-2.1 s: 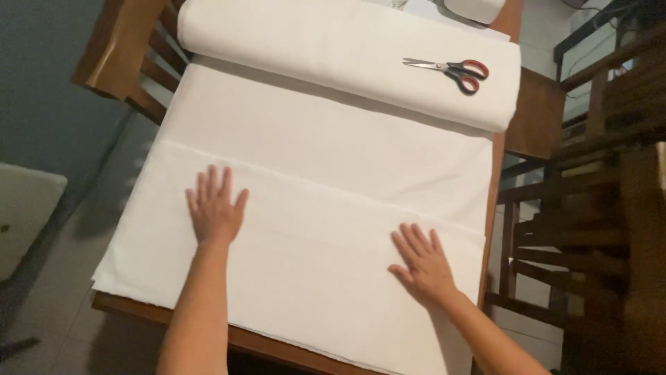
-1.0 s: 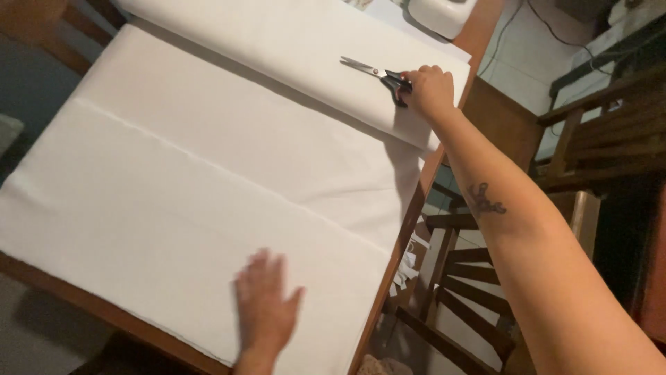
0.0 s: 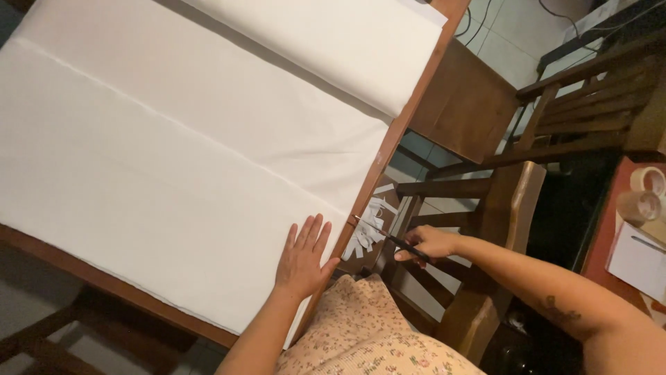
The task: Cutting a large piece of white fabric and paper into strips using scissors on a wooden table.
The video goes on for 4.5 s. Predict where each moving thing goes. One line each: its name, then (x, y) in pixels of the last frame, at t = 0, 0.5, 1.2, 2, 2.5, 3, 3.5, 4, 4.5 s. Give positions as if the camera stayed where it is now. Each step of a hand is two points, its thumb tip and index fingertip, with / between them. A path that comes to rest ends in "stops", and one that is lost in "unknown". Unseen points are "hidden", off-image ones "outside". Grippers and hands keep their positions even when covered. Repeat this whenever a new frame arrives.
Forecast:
black and red scissors: (391, 239) (371, 226) (371, 228) (364, 224) (361, 222) (354, 218) (345, 213) (343, 211) (336, 206)
right hand: (396, 260)/(413, 258) (379, 248)/(395, 244) (377, 252)/(394, 249) (371, 241)/(385, 243) (365, 244)/(384, 246) (355, 240)/(377, 240) (345, 234)/(366, 233) (345, 231)/(365, 233) (336, 229)/(359, 232)

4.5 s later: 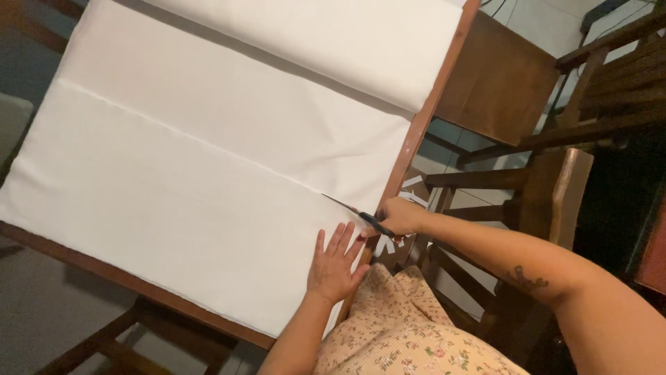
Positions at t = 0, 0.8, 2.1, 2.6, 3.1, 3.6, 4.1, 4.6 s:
black and red scissors: (359, 214) (342, 207) (327, 201) (319, 196) (304, 188) (297, 187) (291, 182) (276, 178)
left hand: (370, 266)/(364, 236) (371, 267)/(364, 238) (382, 247)/(371, 220) (379, 249)/(361, 229) (378, 249)/(361, 224) (379, 249)/(359, 231) (378, 250)/(363, 208) (376, 252)/(365, 211)
right hand: (362, 236)/(385, 237) (351, 226)/(367, 234) (331, 219)/(346, 222) (322, 216)/(343, 217) (303, 211)/(334, 210) (298, 206)/(327, 210) (291, 202)/(318, 205) (272, 199)/(303, 201)

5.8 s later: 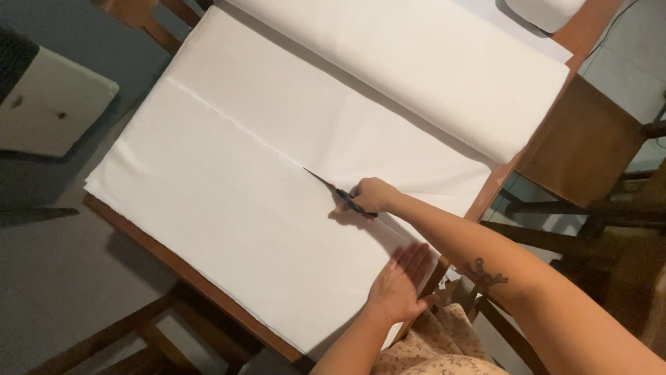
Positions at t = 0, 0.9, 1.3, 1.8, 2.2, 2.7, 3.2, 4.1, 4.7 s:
black and red scissors: (337, 192) (318, 180) (313, 176) (309, 172) (302, 168) (294, 164) (287, 160) (268, 149) (260, 144)
left hand: (435, 298)/(431, 252) (439, 298)/(431, 255) (441, 297)/(432, 254) (434, 291)/(427, 248) (375, 237)/(369, 205) stops
right hand: (333, 211)/(356, 217) (310, 200)/(337, 202) (308, 195)/(334, 199) (303, 190)/(325, 195) (292, 185)/(319, 195) (285, 182)/(311, 190) (283, 179)/(304, 182) (259, 167)/(288, 171) (251, 162)/(277, 166)

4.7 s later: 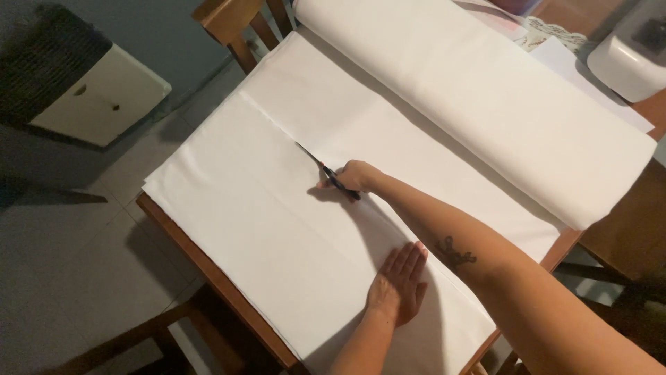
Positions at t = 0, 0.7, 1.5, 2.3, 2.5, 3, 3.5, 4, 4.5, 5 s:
black and red scissors: (326, 170) (314, 160) (303, 147) (294, 139) (288, 133) (284, 130) (275, 121) (261, 111) (255, 105) (252, 102)
right hand: (316, 187)/(336, 193) (303, 176)/(330, 184) (291, 163)/(322, 168) (283, 156)/(312, 160) (275, 149)/(307, 157) (270, 147)/(304, 152) (263, 136)/(298, 136) (248, 126)/(282, 138) (244, 119)/(272, 127) (238, 113)/(263, 120)

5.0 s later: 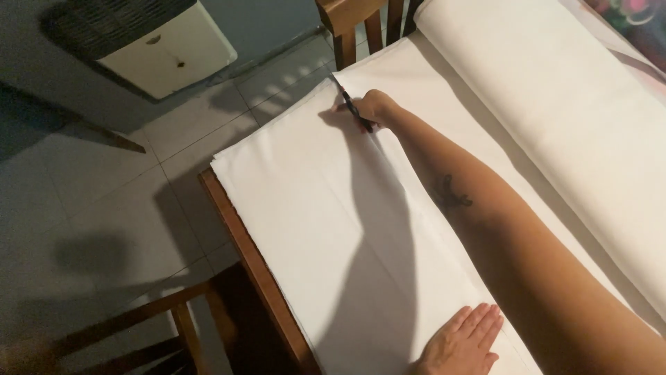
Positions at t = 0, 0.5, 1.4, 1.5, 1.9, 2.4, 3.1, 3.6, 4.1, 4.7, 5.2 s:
black and red scissors: (350, 103) (328, 183) (585, 359) outside outside (481, 365) (531, 345) outside outside outside outside
folded white fabric strip: (359, 243) (359, 243) (359, 243) (359, 243) (378, 272) (354, 250) (376, 255) (498, 337) outside outside outside
folded white fabric strip: hidden hidden hidden hidden hidden outside outside outside outside outside (418, 306)
left hand: (495, 356)/(502, 317) (493, 358)/(501, 318) outside outside outside (406, 349)/(405, 328) (331, 365)/(371, 334) (358, 320)/(343, 309) outside outside unknown
right hand: (331, 110)/(355, 124) (335, 211)/(355, 201) outside outside outside outside/(452, 371) (478, 366)/(490, 350) outside outside outside outside

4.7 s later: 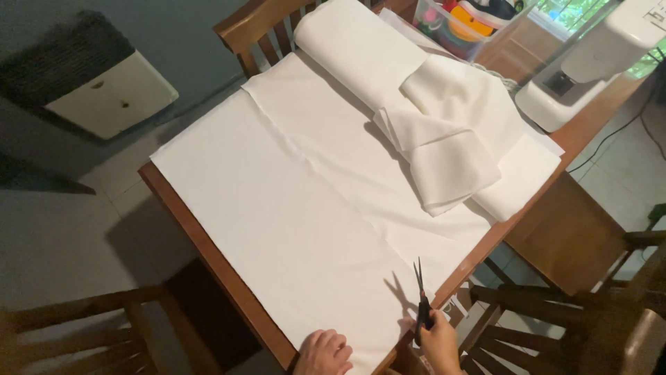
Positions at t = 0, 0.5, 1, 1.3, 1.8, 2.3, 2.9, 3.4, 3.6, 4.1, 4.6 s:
black and red scissors: (424, 301) (465, 265) (567, 215) (558, 218) (561, 212) (592, 14) (394, 294) (388, 359) (381, 358) (365, 355) (361, 350)
folded white fabric strip: (286, 224) (307, 216) (380, 209) (371, 209) (375, 213) (407, 178) (395, 190) (393, 191) (393, 192) stops
left hand: (350, 357)/(344, 352) (556, 362)/(556, 317) (651, 148)/(575, 57) (264, 231)/(249, 211) (230, 200)/(206, 196) (286, 286)/(283, 287) (338, 321)/(339, 330) (338, 328)/(342, 333) (338, 331)/(340, 334) stops
right hand: (408, 315)/(419, 322) (441, 282)/(449, 271) (540, 235)/(550, 226) (530, 237)/(538, 231) (534, 228)/(543, 218) (578, 18)/(578, 23) (397, 321)/(402, 315) outside outside outside (356, 374)/outside

